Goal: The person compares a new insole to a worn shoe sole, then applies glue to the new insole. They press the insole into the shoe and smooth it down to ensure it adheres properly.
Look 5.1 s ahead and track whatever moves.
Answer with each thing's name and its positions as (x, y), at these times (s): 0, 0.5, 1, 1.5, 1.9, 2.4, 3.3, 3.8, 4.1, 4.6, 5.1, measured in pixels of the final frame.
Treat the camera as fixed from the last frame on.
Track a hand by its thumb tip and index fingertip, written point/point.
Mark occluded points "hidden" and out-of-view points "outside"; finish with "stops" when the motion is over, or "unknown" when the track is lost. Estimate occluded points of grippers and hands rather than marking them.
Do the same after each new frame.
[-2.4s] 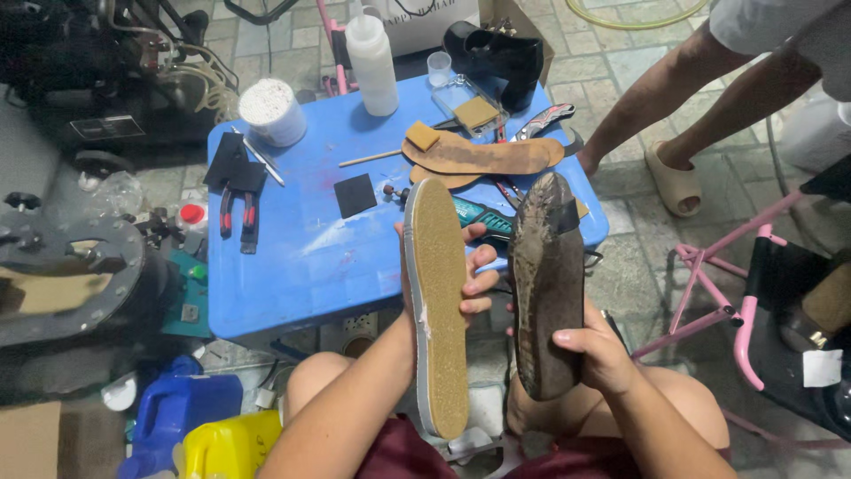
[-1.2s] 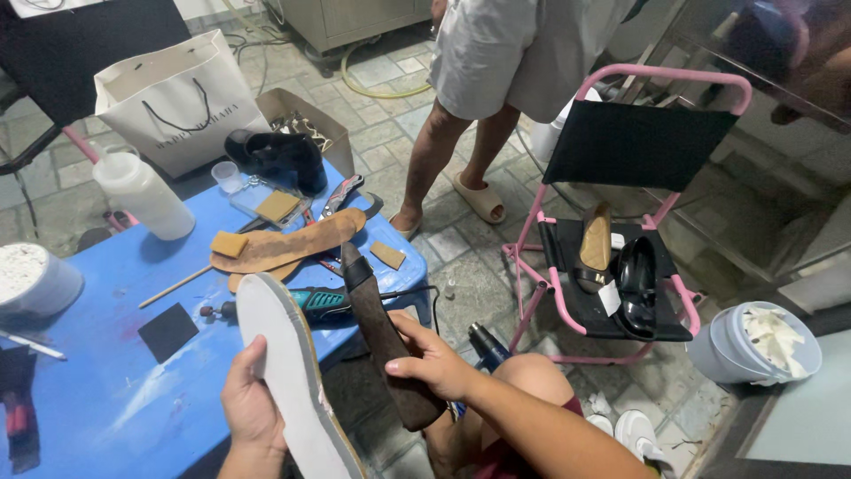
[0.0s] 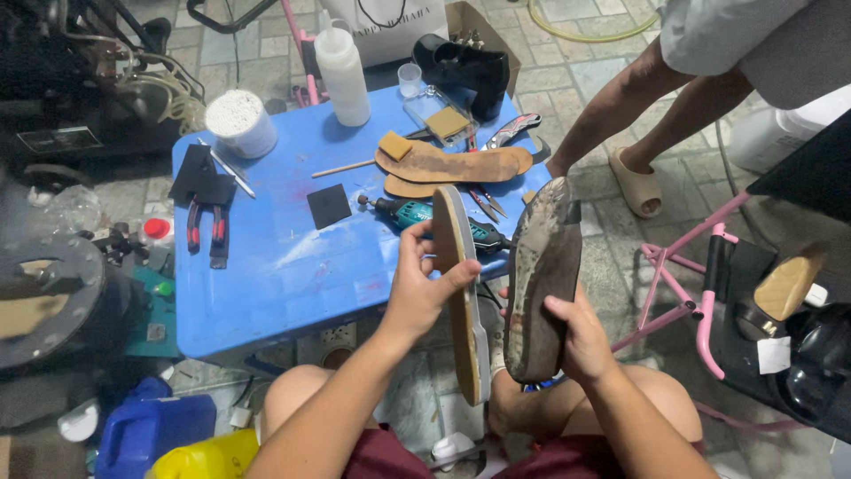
tan and grey new insole: (461, 293) (423, 257) (428, 270) (453, 307) (475, 330) (443, 270) (511, 238) (473, 224) (439, 212) (357, 189) (364, 162)
brown shoe with worn sole: (543, 282) (535, 282) (528, 283) (530, 271) (539, 241) (503, 278) (561, 244) (525, 258) (521, 269) (522, 273) (522, 234)
left hand: (476, 265)/(437, 218) (414, 200)/(396, 174) (440, 224)/(427, 195) (481, 282)/(463, 205) (487, 253)/(490, 236) (421, 234)/(411, 209) (495, 320)/(461, 241) (434, 288)/(445, 239) (414, 269)/(420, 227) (362, 255)/(337, 214) (376, 257)/(337, 217)
right hand: (550, 302)/(534, 267) (559, 291)/(537, 261) (540, 289)/(527, 261) (537, 285)/(542, 244) (550, 277)/(541, 245) (520, 283)/(507, 262) (529, 275)/(531, 232) (546, 263)/(541, 236) (548, 267)/(541, 239) (530, 240)/(530, 210) (547, 207)/(548, 180)

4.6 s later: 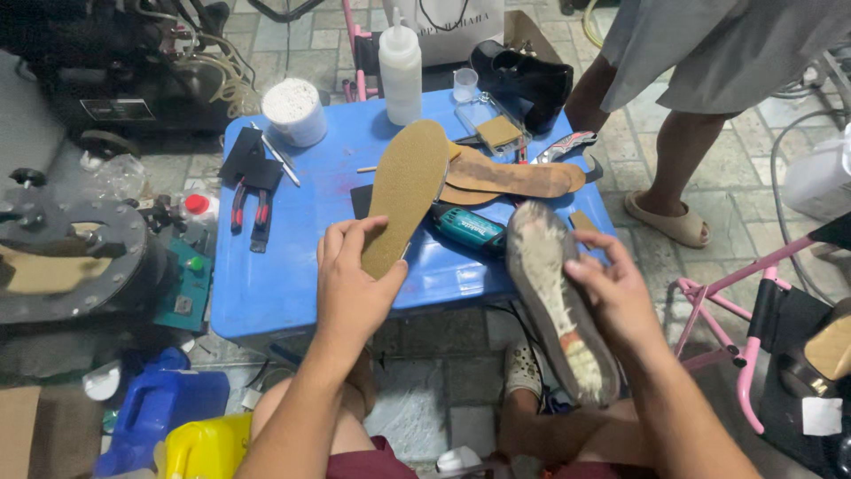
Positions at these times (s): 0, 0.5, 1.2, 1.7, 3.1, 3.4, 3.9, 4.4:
tan and grey new insole: (406, 197) (417, 173) (423, 196) (402, 167) hidden hidden hidden hidden
brown shoe with worn sole: (561, 301) (566, 260) (540, 256) (560, 261) (510, 305) (509, 306) (501, 301) (486, 306)
left hand: (402, 264)/(382, 220) (417, 268)/(384, 224) (431, 273)/(392, 230) (424, 236)/(384, 211) (493, 305)/(467, 246) (495, 307)/(470, 248) (497, 311)/(473, 249) (484, 303)/(461, 251)
right hand: (574, 268)/(576, 237) (596, 236)/(600, 208) (566, 254)/(576, 226) (582, 257)/(609, 233) (548, 311)/(557, 258) (542, 293)/(545, 252) (533, 285)/(537, 251) (510, 296)/(515, 255)

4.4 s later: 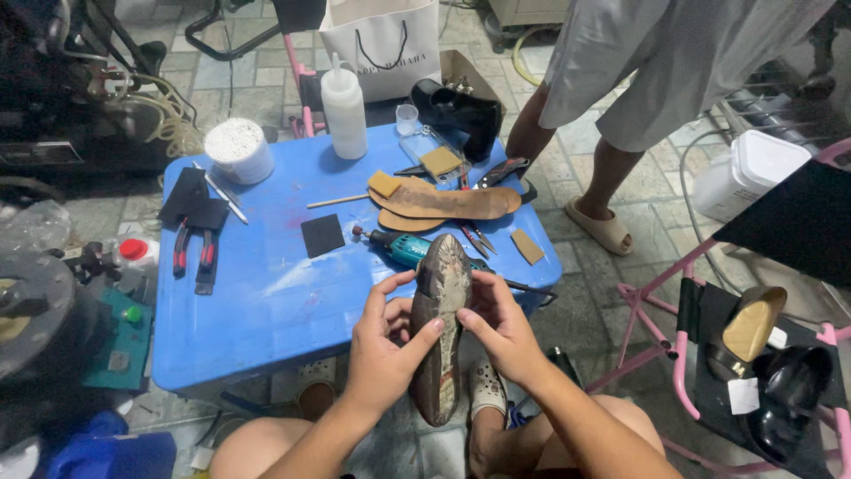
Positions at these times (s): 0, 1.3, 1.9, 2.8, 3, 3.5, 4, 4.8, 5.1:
brown shoe with worn sole: (440, 327) (401, 293) (345, 267) (348, 274) (350, 274) (352, 265) (364, 272) (355, 285) (353, 285)
left hand: (438, 324)/(412, 276) (409, 318)/(401, 294) (350, 289)/(340, 262) (357, 306)/(343, 275) (358, 308)/(344, 277) (364, 305)/(349, 273) (375, 307)/(360, 273) (360, 306)/(348, 277) (360, 308)/(343, 281)
right hand: (462, 315)/(464, 275) (450, 336)/(439, 297) (420, 313)/(413, 297) (412, 325)/(407, 312) (408, 329)/(400, 294) (409, 328)/(406, 281) (419, 321)/(415, 289) (414, 318)/(409, 294) (413, 320)/(409, 301)

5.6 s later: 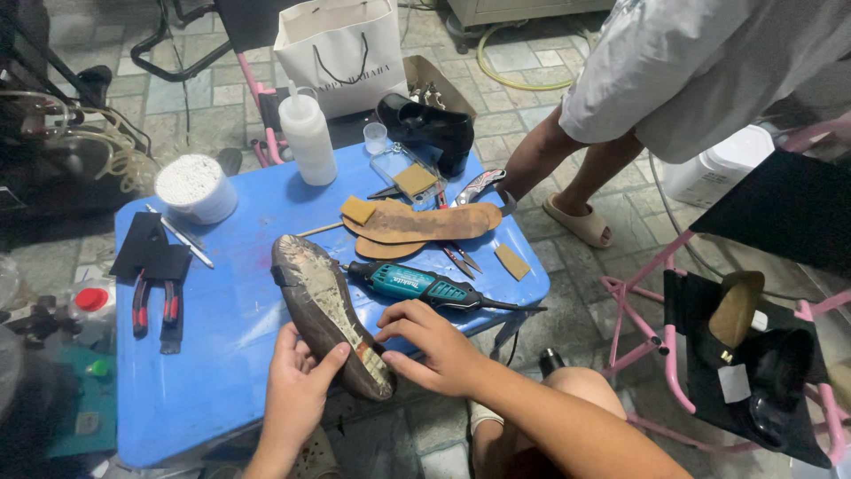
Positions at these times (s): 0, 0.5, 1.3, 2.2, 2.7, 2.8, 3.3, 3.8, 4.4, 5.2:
tan and grey new insole: hidden hidden hidden hidden hidden hidden (551, 273) (405, 418) (392, 429) (415, 461)
brown shoe with worn sole: (330, 315) (327, 313) (283, 317) (277, 318) stops
left hand: (341, 348)/(322, 321) (342, 348)/(323, 322) (280, 324)/(269, 298) (281, 331)/(238, 303) (289, 338)/(261, 305) (294, 339)/(271, 307) (424, 382)/(412, 327) (412, 409)/(377, 321) (386, 407)/(371, 341) (395, 427)/(398, 348)
right hand: (388, 362)/(381, 339) (388, 362)/(381, 341) (403, 349)/(398, 335) outside unknown

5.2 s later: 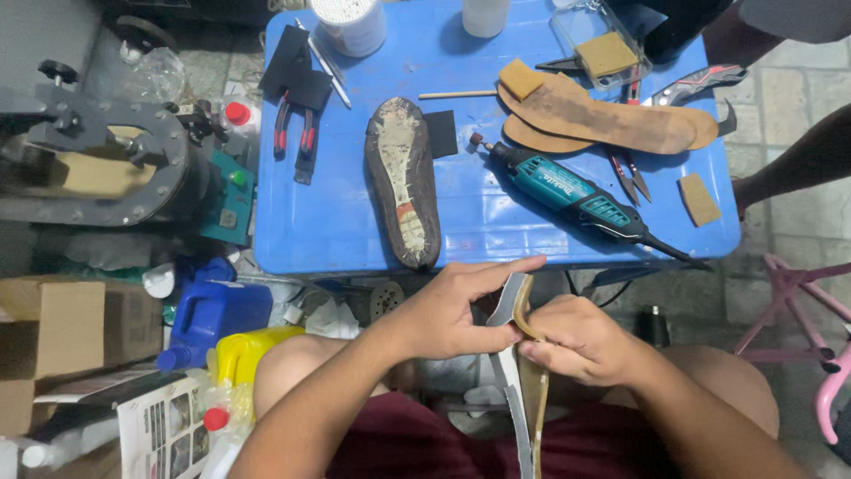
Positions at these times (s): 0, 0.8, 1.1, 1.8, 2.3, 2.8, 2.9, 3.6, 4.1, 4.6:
tan and grey new insole: (524, 373) (515, 297) (503, 322) (519, 299) (498, 308) (449, 354) (419, 339) (250, 427) (267, 375) (269, 366)
left hand: (515, 335)/(543, 256) (520, 324)/(533, 237) (523, 321)/(538, 246) (528, 304)/(536, 241) (518, 333)/(516, 251) (412, 398)/(387, 346) (392, 395)/(375, 342) (217, 401)/(222, 370) (256, 364)/(257, 341) (257, 362)/(252, 334)
right hand: (528, 347)/(532, 348) (534, 314)/(531, 317) (537, 318)/(536, 321) (517, 347)/(520, 299) (493, 357)/(494, 292) (433, 364)/(422, 339) (391, 349)/(380, 328) outside unknown

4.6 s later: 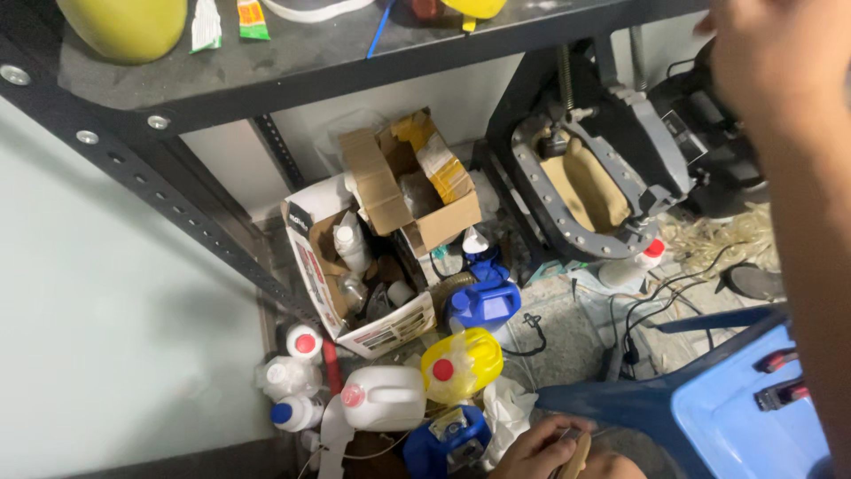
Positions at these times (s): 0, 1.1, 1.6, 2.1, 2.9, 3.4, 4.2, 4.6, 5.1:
tan and grey new insole: (574, 456) outside outside outside outside outside outside outside outside
left hand: (574, 444)/(590, 425) outside outside outside outside outside outside outside outside
right hand: (739, 8)/(716, 2) outside outside outside outside unknown

